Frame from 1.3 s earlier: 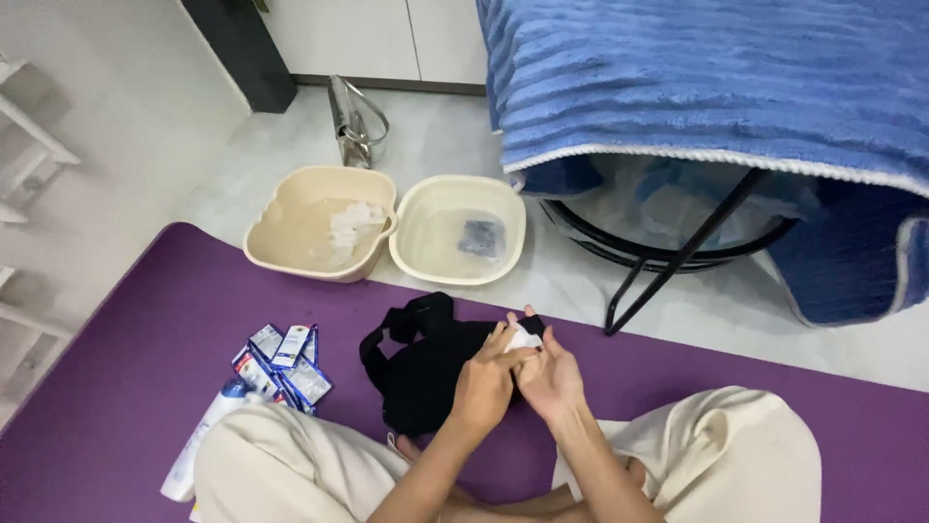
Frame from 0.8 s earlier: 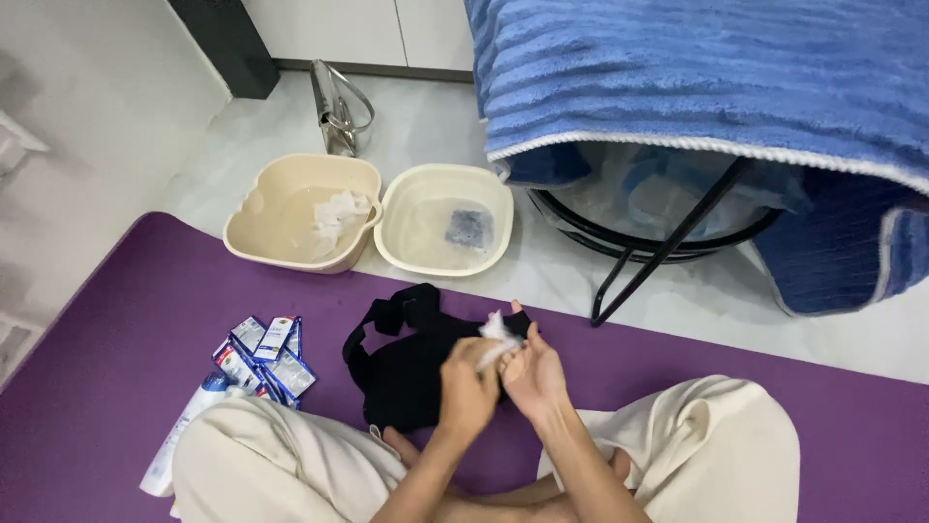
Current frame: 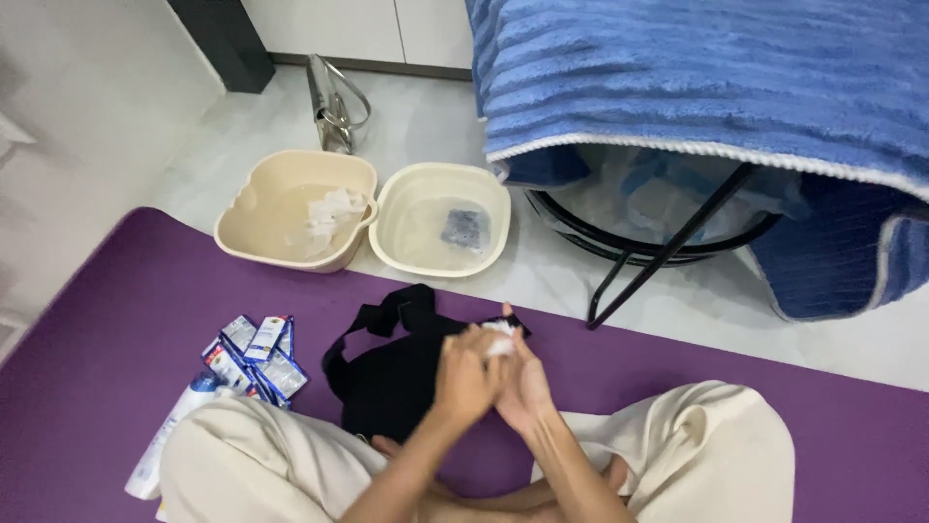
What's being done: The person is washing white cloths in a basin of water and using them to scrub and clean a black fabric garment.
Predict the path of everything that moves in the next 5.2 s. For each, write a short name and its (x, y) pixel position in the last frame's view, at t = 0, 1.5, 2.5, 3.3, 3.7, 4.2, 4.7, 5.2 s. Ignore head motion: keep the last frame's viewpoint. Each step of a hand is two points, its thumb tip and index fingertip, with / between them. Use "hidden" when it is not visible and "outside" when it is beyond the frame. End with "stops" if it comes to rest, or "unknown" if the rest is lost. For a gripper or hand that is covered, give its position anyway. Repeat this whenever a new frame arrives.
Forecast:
black fabric bag with strap: (395, 379) (393, 382) (412, 397) (400, 382) stops
small white cloth: (498, 338) (511, 340) (456, 346) (474, 328) (506, 335) (508, 334) (523, 367) (505, 345)
left hand: (498, 354)/(507, 346) (508, 353)/(516, 344) (451, 352)/(458, 343) (469, 335)/(468, 327) (506, 358)/(515, 343) (500, 346)/(509, 341) (510, 377)/(522, 360) (510, 347)/(509, 329)
right hand: (519, 324)/(490, 328) (537, 308)/(512, 292) (563, 307)/(536, 285) (563, 318)/(549, 288) (557, 320)/(539, 288) (552, 303)/(506, 297) (553, 297)/(494, 290) (540, 314)/(522, 286)

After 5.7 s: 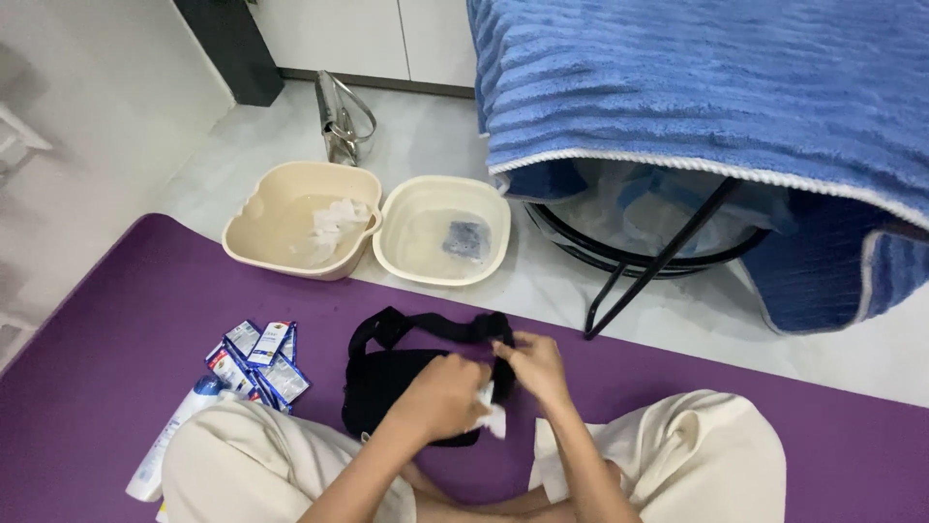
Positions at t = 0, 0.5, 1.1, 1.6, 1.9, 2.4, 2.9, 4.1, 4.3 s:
small white cloth: (489, 411) (479, 405) (468, 349) (481, 340) (496, 331) (537, 343) (512, 351) (496, 337) (485, 347)
left hand: (481, 413)/(472, 395) (476, 410)/(474, 395) (476, 343)/(466, 336) (483, 334)/(480, 332) (496, 333)/(494, 330) (534, 353)/(530, 342) (516, 348)/(511, 340) (489, 349)/(493, 335) (484, 358)/(478, 350)
right hand: (498, 348)/(510, 341) (554, 312)/(550, 313) (561, 313)/(518, 285) (543, 320)/(529, 294) (537, 323)/(521, 300) (544, 317)/(533, 291) (536, 320)/(515, 293) (547, 323)/(533, 293) (549, 320)/(538, 289)

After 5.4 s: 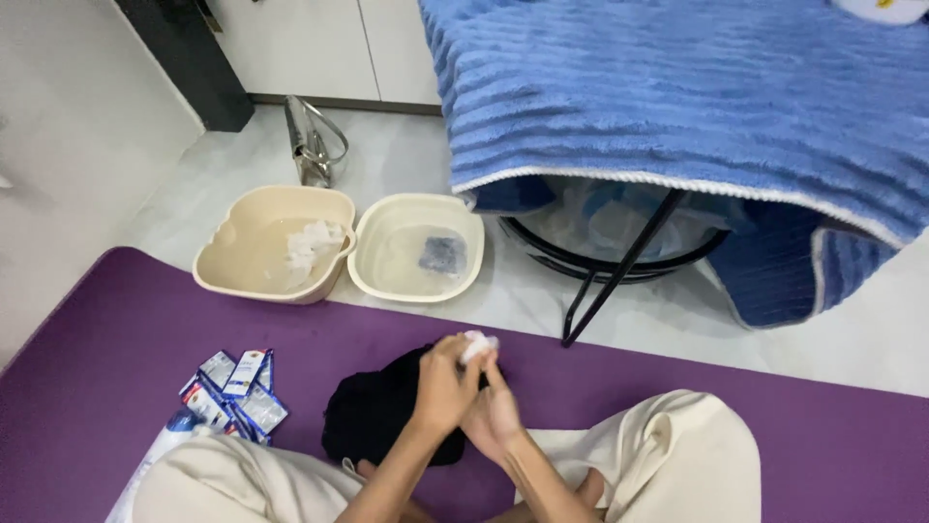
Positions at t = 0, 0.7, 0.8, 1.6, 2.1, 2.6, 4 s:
black fabric bag with strap: (386, 408) (378, 405) (381, 401) (386, 418) (379, 417) (379, 417) (420, 428)
small white cloth: (476, 346) (451, 405) (449, 411) (501, 379) (460, 365) (487, 338) (437, 365)
left hand: (477, 360)/(479, 343) (457, 401)/(463, 397) (453, 412)/(456, 410) (496, 400)/(504, 385) (453, 360)/(450, 352) (477, 357)/(481, 331) (435, 377)/(447, 363)
right hand: (489, 356)/(454, 353) (494, 336)/(443, 347) (495, 339)/(440, 362) (530, 339)/(513, 313) (537, 335)/(526, 308) (516, 341)/(490, 319) (530, 321)/(495, 298)

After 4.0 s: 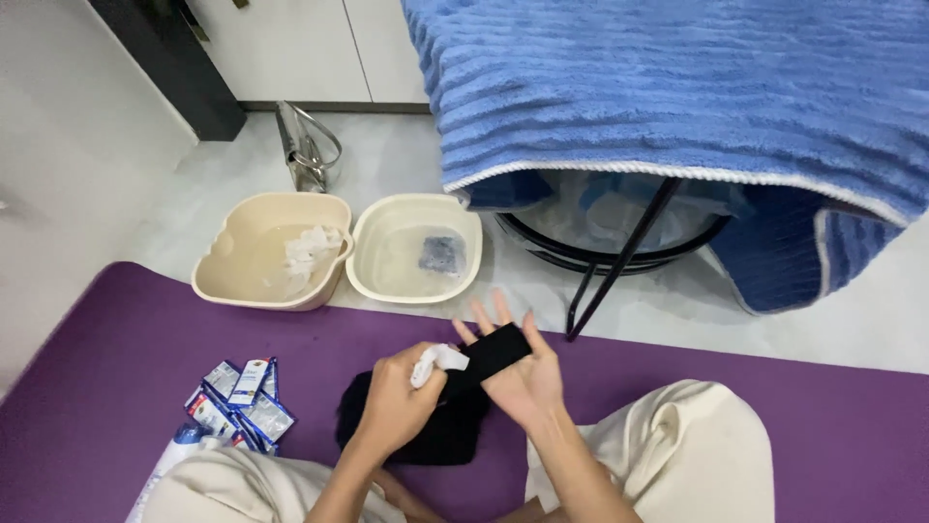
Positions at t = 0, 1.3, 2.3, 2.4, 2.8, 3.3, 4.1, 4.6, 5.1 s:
black fabric bag with strap: (422, 424) (451, 352) (461, 352) (461, 349) (455, 354) stops
small white cloth: (437, 360) (501, 380) (450, 350) (427, 343) (401, 355) (457, 388) (442, 380) (422, 425) (382, 426)
left hand: (435, 373)/(447, 358) (485, 400)/(503, 377) (446, 367)/(447, 360) (429, 360)/(422, 363) (402, 367)/(396, 361) (459, 407)/(467, 388) (449, 383)/(433, 351) (429, 429)/(431, 417) (393, 431)/(400, 413)
right hand: (529, 312)/(492, 291) (509, 338)/(490, 314) (466, 344)/(457, 316) (453, 354)/(437, 328) (477, 339)/(462, 313) (477, 352)/(463, 328) (479, 345)/(448, 325) (468, 356)/(434, 366) (425, 378)/(415, 402)

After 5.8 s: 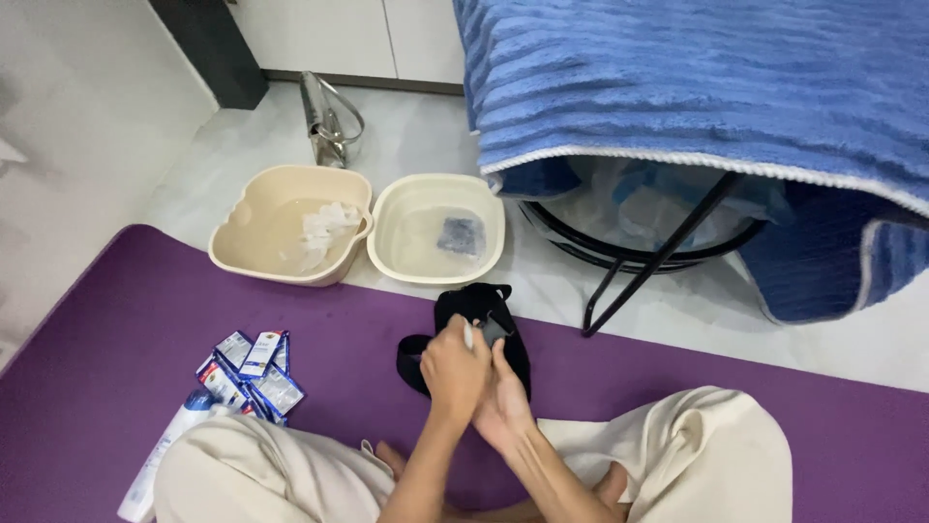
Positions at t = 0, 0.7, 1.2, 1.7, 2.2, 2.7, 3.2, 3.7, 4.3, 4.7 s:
black fabric bag with strap: (480, 346) (485, 340) (487, 345) (487, 346) (497, 340) (542, 292) (544, 323) (542, 349) stops
small white cloth: (467, 336) (463, 344) (462, 315) (431, 306) (477, 398) (391, 392) (393, 415) (391, 390) (370, 348) (481, 362)
left hand: (475, 330)/(464, 343) (465, 328)/(467, 337) (469, 312)/(455, 299) (424, 269)/(435, 301) (504, 401)/(468, 386) (410, 401)/(411, 358) (413, 425)/(406, 400) (392, 392)/(399, 368) (377, 338)/(379, 326) (470, 322)/(455, 333)
right hand: (498, 341)/(470, 331) (499, 328)/(466, 321) (465, 360)/(475, 312) (466, 375)/(465, 331) (539, 302)/(478, 319) (579, 284)/(569, 306) (548, 337)/(499, 320) (548, 386)/(519, 400) (489, 374)/(473, 337) (457, 395)/(454, 376)

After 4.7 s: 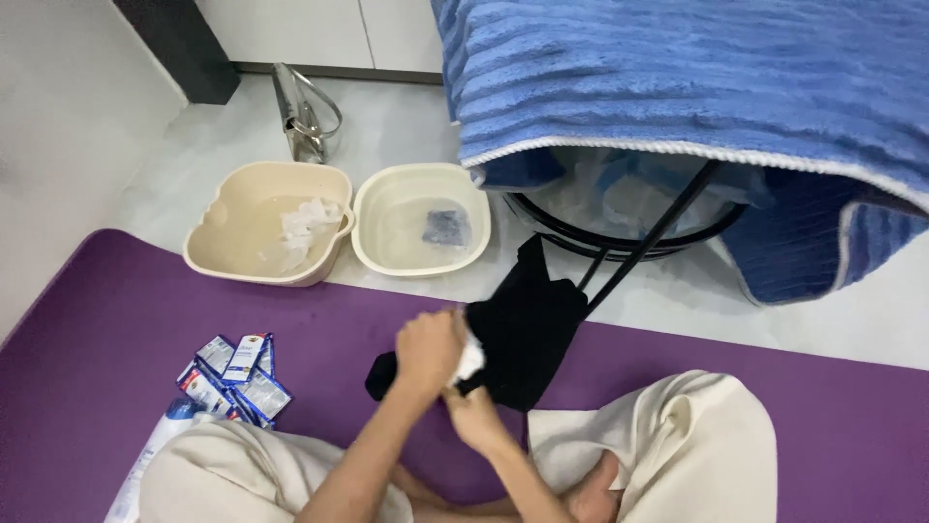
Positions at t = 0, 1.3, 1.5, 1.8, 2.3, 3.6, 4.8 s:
black fabric bag with strap: (524, 338) (516, 334) (510, 333) (505, 339) (510, 334) (519, 327) (524, 332)
small white cloth: (469, 356) (454, 332) (520, 370) (419, 303) (448, 316) (504, 358) (480, 343)
left hand: (457, 317)/(442, 328) (458, 331)/(446, 351) (530, 378)/(508, 391) (434, 298)/(421, 313) (459, 317)/(440, 300) (500, 374)/(502, 375) (498, 355)/(496, 351)
right hand: (447, 389)/(443, 370) (436, 399)/(427, 391) (434, 391)/(434, 391) (428, 379)/(428, 337) (441, 376)/(448, 401) (457, 379)/(459, 364) (449, 378)/(449, 366)

